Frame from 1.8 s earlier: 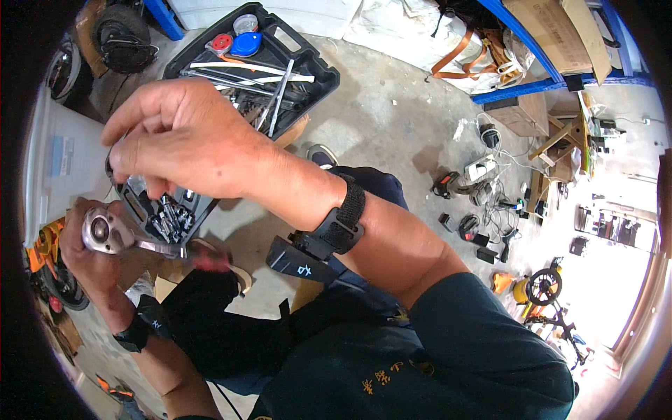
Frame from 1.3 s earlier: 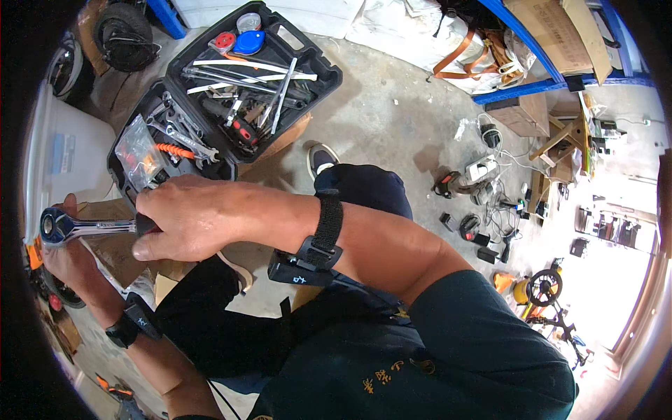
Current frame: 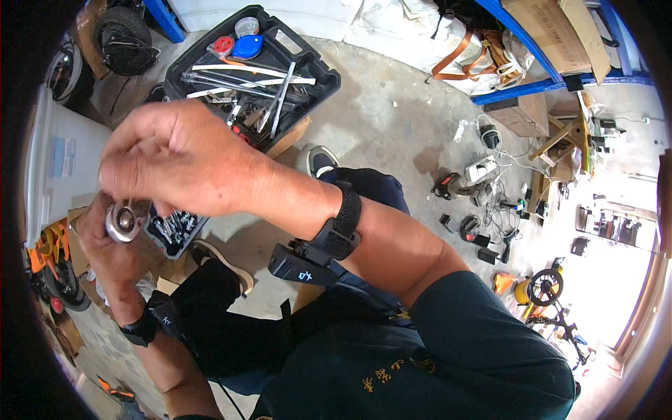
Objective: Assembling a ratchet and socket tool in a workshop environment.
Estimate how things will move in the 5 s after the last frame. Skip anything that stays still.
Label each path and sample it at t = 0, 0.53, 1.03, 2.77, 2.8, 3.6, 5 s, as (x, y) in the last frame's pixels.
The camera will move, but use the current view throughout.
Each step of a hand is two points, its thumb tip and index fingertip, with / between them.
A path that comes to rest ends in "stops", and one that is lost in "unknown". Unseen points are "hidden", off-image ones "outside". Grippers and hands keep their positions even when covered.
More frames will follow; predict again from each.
chrome ratchet wrench with red handle and attached socket: (131, 197) (127, 227) (123, 293) (132, 249) (134, 260) hidden (119, 216)
left hand: (136, 205)/(127, 202) (65, 217)/(64, 211) (136, 200)/(132, 201) (73, 207)/(74, 205) (79, 201)/(80, 202) (179, 194)/(173, 199) (148, 194)/(144, 175)
right hand: (114, 184)/(118, 176) (142, 243)/(169, 226) (186, 361)/(156, 323) (157, 281)/(178, 259) (160, 298)/(180, 274) (137, 246)/(122, 221) (136, 318)/(141, 303)

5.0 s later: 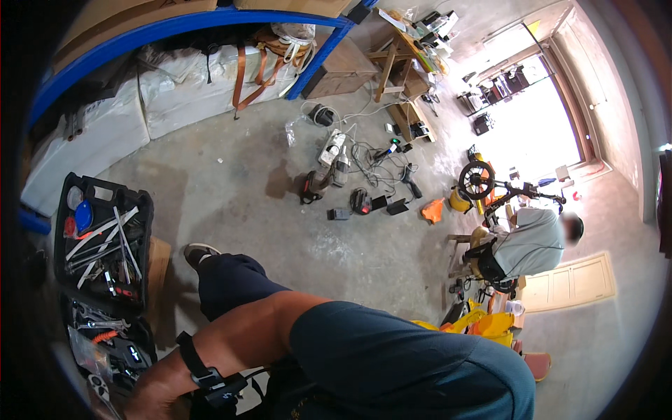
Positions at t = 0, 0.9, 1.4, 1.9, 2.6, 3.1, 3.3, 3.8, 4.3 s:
chrome ratchet wrench with red handle and attached socket: (108, 405) (122, 394) outside (123, 412) hidden (112, 384) (112, 383) (139, 402) hidden
left hand: (110, 379)/(98, 367) (103, 382)/(100, 378) (99, 400)/(104, 400) (139, 390)/(130, 376) (126, 369)/(126, 367) (116, 399)/(110, 405) unknown
right hand: outside (116, 382)/(116, 367) outside outside (89, 378)/(83, 365) (81, 343)/(75, 333) (110, 370)/(110, 362) outside/(116, 404) unknown

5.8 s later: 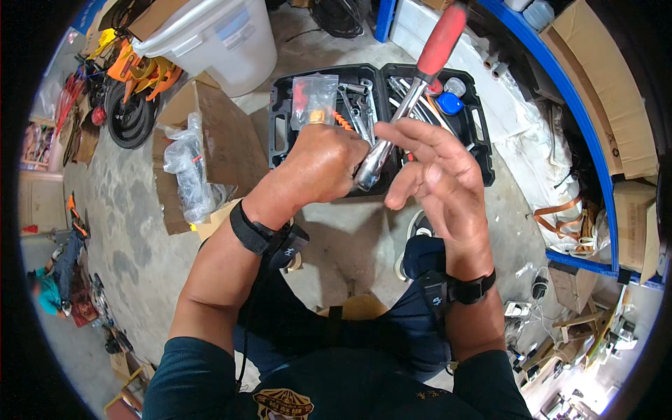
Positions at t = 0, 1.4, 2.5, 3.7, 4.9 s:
chrome ratchet wrench with red handle and attached socket: (412, 97) (344, 116) (386, 100) (308, 205) (351, 119)
left hand: (348, 167)/(354, 161) (341, 169)/(349, 155) (345, 166)/(335, 153) (336, 151)/(332, 146) (351, 194)/(365, 163)
right hand: (428, 167)/(397, 124) (382, 220)/(345, 157) (365, 229)/(343, 184) (322, 276)/(306, 246) (413, 155)/(400, 137)

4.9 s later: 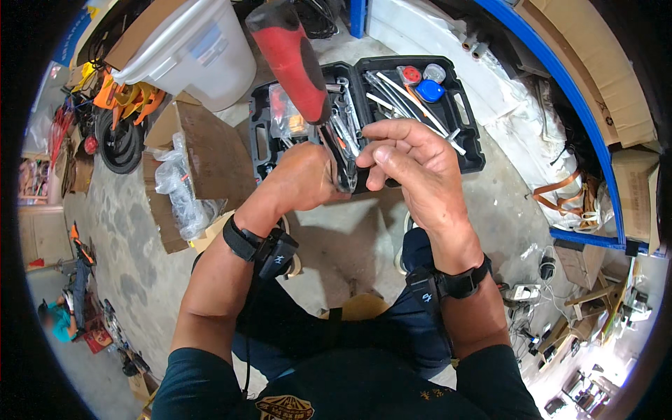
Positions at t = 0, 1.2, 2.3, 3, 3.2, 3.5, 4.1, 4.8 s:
chrome ratchet wrench with red handle and attached socket: (320, 121) (340, 156) (369, 173) (373, 171) (370, 175) (367, 181) (366, 184) (366, 199)
left hand: (334, 195)/(345, 163) (336, 178)/(321, 162) (332, 134)/(327, 106) (345, 135)/(340, 108) (351, 142)/(345, 107) (357, 145)/(351, 109) (362, 147)/(354, 111) (363, 141)/(355, 121)
right hand: (379, 150)/(366, 133) (383, 142)/(374, 127) (369, 128)/(350, 131) (382, 124)/(356, 131) (389, 125)/(355, 141) (388, 129)/(348, 152) (386, 131)/(348, 152) (377, 134)/(342, 151)

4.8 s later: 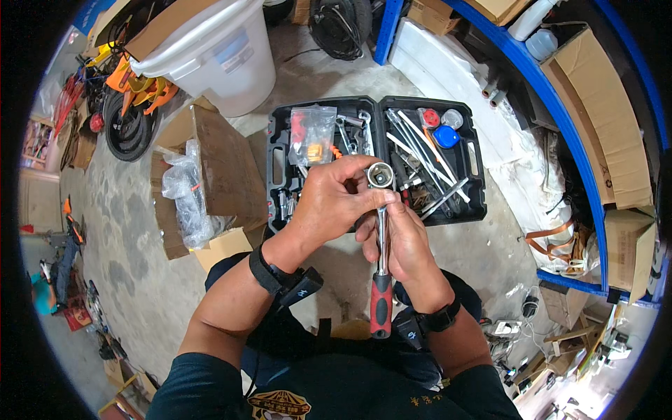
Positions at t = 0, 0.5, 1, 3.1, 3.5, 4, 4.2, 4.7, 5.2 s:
chrome ratchet wrench with red handle and attached socket: (382, 250) (379, 248) (379, 251) (381, 232) (361, 207) (364, 200) (375, 203) (350, 219) (348, 224)
left hand: (388, 198)/(382, 176) (389, 206)/(384, 177) (393, 218)/(392, 178) (373, 192)/(380, 171) (327, 137)/(333, 120) (307, 112)/(317, 106) (287, 102)/(307, 113) (286, 111)/(322, 134) (294, 115)/(313, 153)
right hand: (400, 191)/(364, 200) (400, 194)/(363, 202) (406, 195)/(363, 203) (372, 218)/(380, 180) (358, 241)/(364, 216) (359, 238)/(355, 213) (369, 236)/(357, 211) (344, 249)/(350, 226) (348, 255)/(360, 231)

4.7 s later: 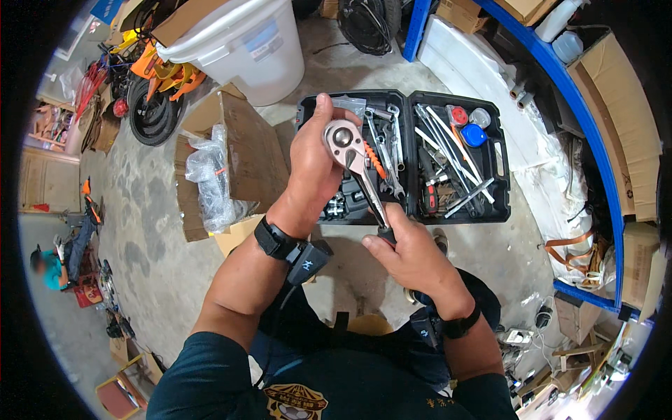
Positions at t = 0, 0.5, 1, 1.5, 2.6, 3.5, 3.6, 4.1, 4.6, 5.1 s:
chrome ratchet wrench with red handle and attached socket: (376, 208) (374, 213) (383, 225) (354, 220) (398, 241) (396, 228) (396, 229) (374, 233) stops
left hand: (317, 97)/(352, 121) (325, 100)/(343, 139) (333, 112)/(333, 157) (300, 96)/(309, 136) (373, 139)/(379, 159) (348, 145)/(350, 158) (346, 150)/(349, 158) (333, 131)/(333, 161) (318, 128)/(326, 151) (317, 127)/(330, 157)
right hand: (368, 239)/(376, 217) (371, 245)/(385, 222) (380, 242)/(388, 224) (351, 245)/(356, 229) (392, 208)/(376, 214) (374, 214)/(378, 218) (373, 219)/(377, 222) (379, 209)/(368, 221) (380, 207)/(364, 219) (374, 211)/(363, 222)

